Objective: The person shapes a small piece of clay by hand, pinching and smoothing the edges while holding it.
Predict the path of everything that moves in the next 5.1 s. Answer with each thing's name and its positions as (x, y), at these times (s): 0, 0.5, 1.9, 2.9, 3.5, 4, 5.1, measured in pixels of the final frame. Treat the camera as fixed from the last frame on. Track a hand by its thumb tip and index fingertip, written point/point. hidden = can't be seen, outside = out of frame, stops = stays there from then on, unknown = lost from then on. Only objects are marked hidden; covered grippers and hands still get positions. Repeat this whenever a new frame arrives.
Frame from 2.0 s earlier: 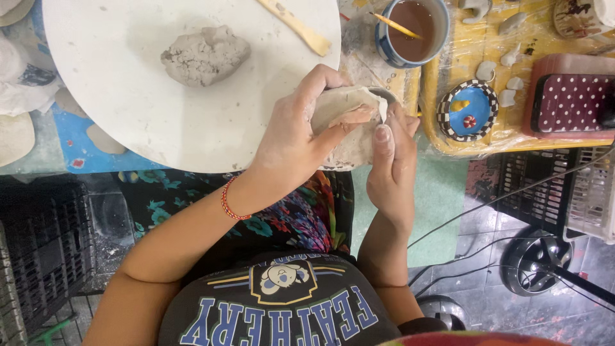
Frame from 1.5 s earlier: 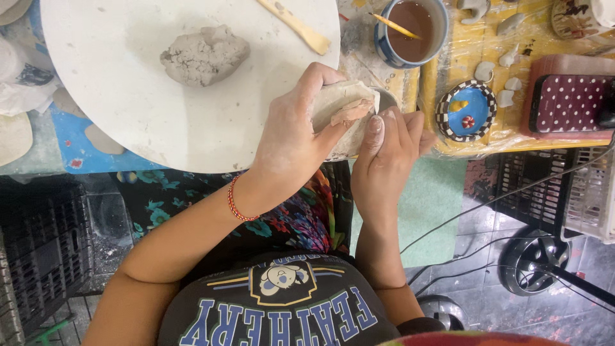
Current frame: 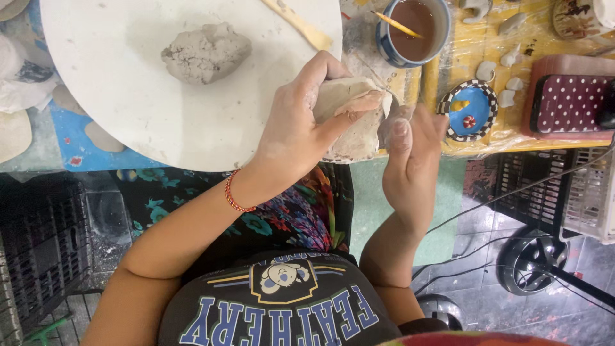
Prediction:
left hand: (367, 105)/(346, 81) (360, 105)/(340, 86) (358, 112)/(352, 92) (366, 109)/(357, 88) (364, 103)/(355, 89) (372, 106)/(359, 94) (373, 104)/(352, 92)
right hand: (402, 123)/(385, 137) (377, 123)/(383, 109) (390, 99)/(379, 126) (394, 106)/(384, 129) (383, 115)/(385, 114) (379, 109)/(362, 111) (381, 99)/(374, 110)

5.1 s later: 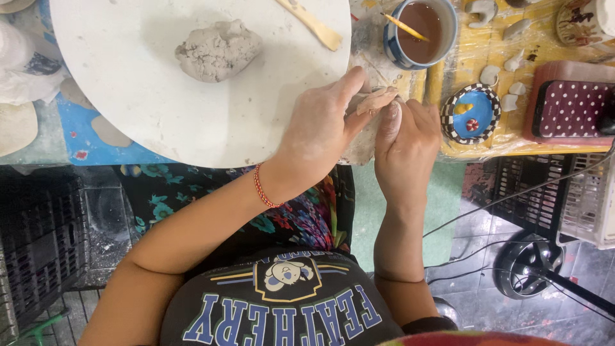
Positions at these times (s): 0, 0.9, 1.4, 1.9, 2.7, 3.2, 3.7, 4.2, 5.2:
flat gray clay slab: (367, 117) (368, 105) (365, 98) (359, 96) (362, 95) (368, 103) (366, 100) (358, 96) (358, 94)
left hand: (382, 106)/(361, 93) (383, 123)/(374, 77) (373, 120)/(368, 78) (370, 113)/(355, 70) (374, 112)/(366, 69) (381, 128)/(370, 79) (383, 120)/(370, 87) (373, 114)/(362, 75) (376, 113)/(380, 71)
right hand: (390, 101)/(381, 111) (394, 117)/(393, 113) (404, 105)/(394, 115) (417, 118)/(399, 109) (407, 111)/(394, 118) (400, 128)/(386, 114) (399, 116)/(396, 111) (392, 126)/(393, 115) (395, 128)/(394, 118)

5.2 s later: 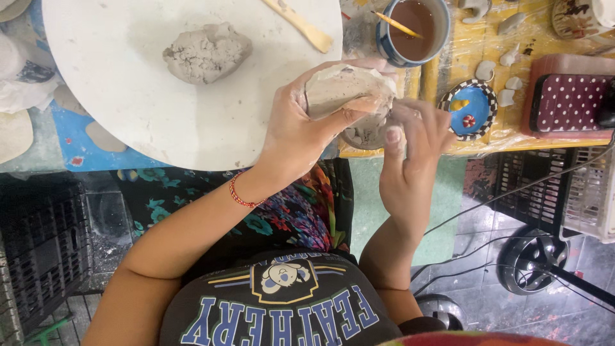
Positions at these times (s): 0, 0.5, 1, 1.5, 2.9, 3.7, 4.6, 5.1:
flat gray clay slab: (350, 92) (349, 101) (346, 91) (360, 106) (359, 106) (357, 105) (355, 107) (362, 105)
left hand: (368, 111)/(371, 68) (370, 115)/(373, 73) (363, 107)/(367, 73) (373, 123)/(380, 90) (366, 119)/(356, 86) (371, 120)/(372, 91) (362, 116)/(348, 85) (365, 122)/(363, 86)
right hand: (388, 126)/(388, 115) (377, 114)/(378, 121) (381, 126)/(387, 115) (385, 115)/(383, 112) (390, 106)/(394, 106) (383, 117)/(386, 111) (410, 110)/(395, 96) (387, 106)/(392, 100)

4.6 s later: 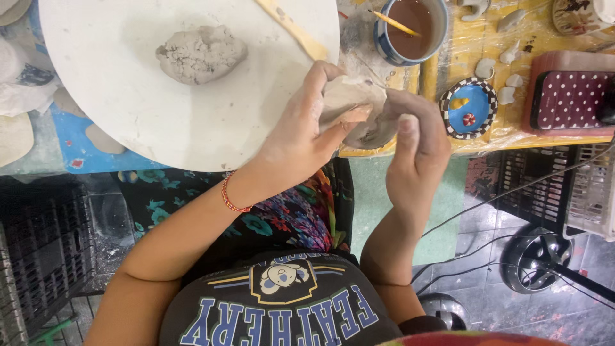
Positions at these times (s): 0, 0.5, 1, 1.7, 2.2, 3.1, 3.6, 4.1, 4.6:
flat gray clay slab: (354, 106) (361, 103) (363, 104) (364, 103) (349, 98) stops
left hand: (361, 115)/(346, 83) (364, 120)/(362, 84) (362, 123)/(363, 79) (367, 116)/(362, 77) (359, 104)/(356, 70) (359, 104)/(356, 73) (358, 103)/(356, 70) stops
right hand: (409, 108)/(394, 94) (386, 104)/(391, 98) (388, 103)/(392, 95) (422, 105)/(412, 104) (397, 112)/(399, 89) (392, 110)/(384, 98) (386, 121)/(392, 104) (396, 111)/(392, 105) (380, 123)/(382, 102)

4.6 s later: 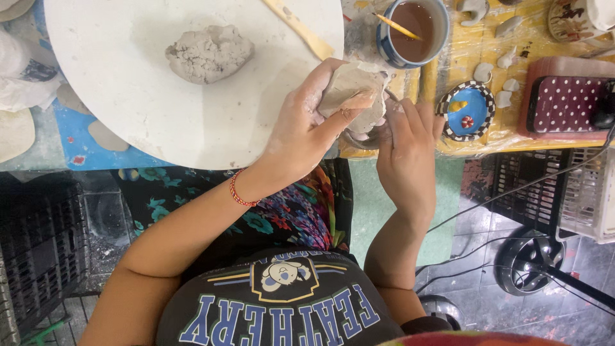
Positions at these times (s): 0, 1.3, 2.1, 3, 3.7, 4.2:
flat gray clay slab: (356, 97) (357, 113) (352, 123) (369, 126) (369, 118) (374, 118)
left hand: (363, 106)/(360, 69) (365, 122)/(360, 89) (357, 131)/(353, 106) (370, 132)/(367, 113) (370, 128)/(364, 105) (372, 129)/(379, 103)
right hand: (383, 125)/(384, 104) (412, 126)/(400, 123) (397, 125)/(392, 112) (404, 116)/(394, 113) (390, 109)/(390, 107) (392, 95)/(393, 108)

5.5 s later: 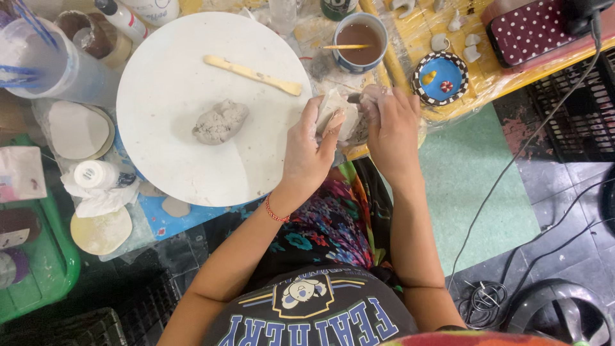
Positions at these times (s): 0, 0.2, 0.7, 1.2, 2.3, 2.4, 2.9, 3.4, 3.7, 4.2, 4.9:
flat gray clay slab: (337, 113) (338, 113) (340, 117) (362, 118) (373, 106) (371, 112) (364, 114) (372, 111) (362, 115) (373, 117) (362, 118)
left hand: (342, 118)/(334, 104) (340, 117)/(331, 98) (344, 121)/(337, 103) (356, 137)/(356, 107) (352, 119)/(356, 93) (360, 121)/(367, 100) (354, 131)/(363, 108) (353, 117)/(361, 99) (353, 114)/(366, 105) (360, 127)/(366, 104) (358, 128)/(364, 96)
right hand: (368, 104)/(366, 94) (365, 114)/(357, 101) (374, 118)/(372, 110) (369, 119)/(372, 106) (393, 108)/(389, 107) (386, 111)/(382, 109) (376, 116)/(380, 112) (386, 112)/(380, 108) (368, 120)/(372, 107) (382, 115)/(384, 111) (370, 123)/(374, 112)

